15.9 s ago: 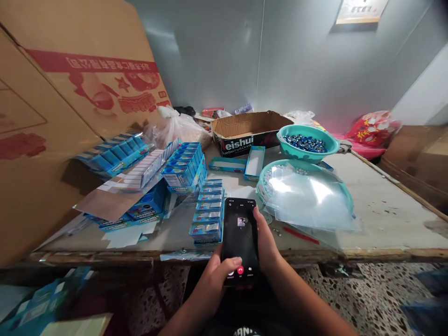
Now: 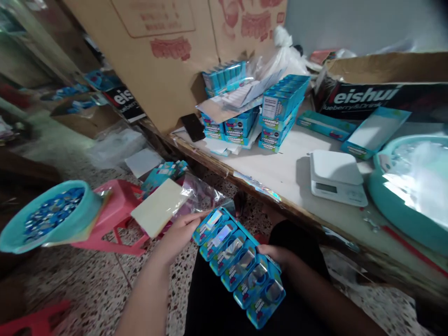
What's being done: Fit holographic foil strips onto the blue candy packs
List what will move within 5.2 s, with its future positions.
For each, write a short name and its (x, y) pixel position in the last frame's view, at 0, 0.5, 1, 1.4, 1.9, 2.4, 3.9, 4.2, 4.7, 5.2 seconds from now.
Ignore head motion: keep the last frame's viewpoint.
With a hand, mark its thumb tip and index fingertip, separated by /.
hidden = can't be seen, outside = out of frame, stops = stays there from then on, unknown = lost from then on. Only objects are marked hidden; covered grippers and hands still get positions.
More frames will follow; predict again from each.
tray of blue candy packs: (238, 265) (240, 260) (234, 255) (216, 258) (216, 250) (215, 260) (216, 231) (215, 227) stops
clear plastic sleeve: (203, 198) (215, 191) (213, 175) (206, 181) (208, 199) (212, 224) stops
left hand: (206, 214)/(211, 215) (215, 228)/(223, 216) (216, 233)/(223, 224) (198, 229)/(197, 221) (203, 222)/(192, 210) unknown
right hand: (255, 251)/(245, 264) (254, 249)/(241, 257) (251, 258)/(231, 248) (232, 281)/(213, 250) (224, 249)/(224, 214) (231, 266)/(227, 245) (229, 267)/(225, 248) (228, 263)/(226, 249) (227, 265)/(226, 251) (228, 260)/(225, 249)

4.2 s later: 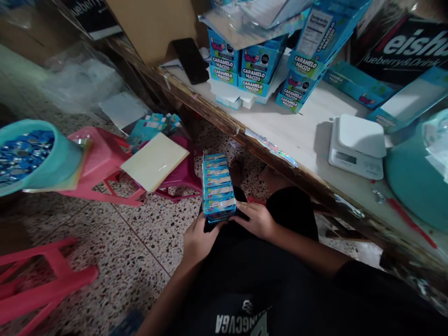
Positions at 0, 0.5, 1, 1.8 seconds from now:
left hand: (221, 221)/(211, 214) (217, 221)/(208, 215) (219, 217)/(205, 215) (198, 223)/(198, 226)
right hand: (232, 219)/(229, 207) (231, 220)/(230, 208) (232, 216)/(230, 207) (241, 209)/(237, 210)

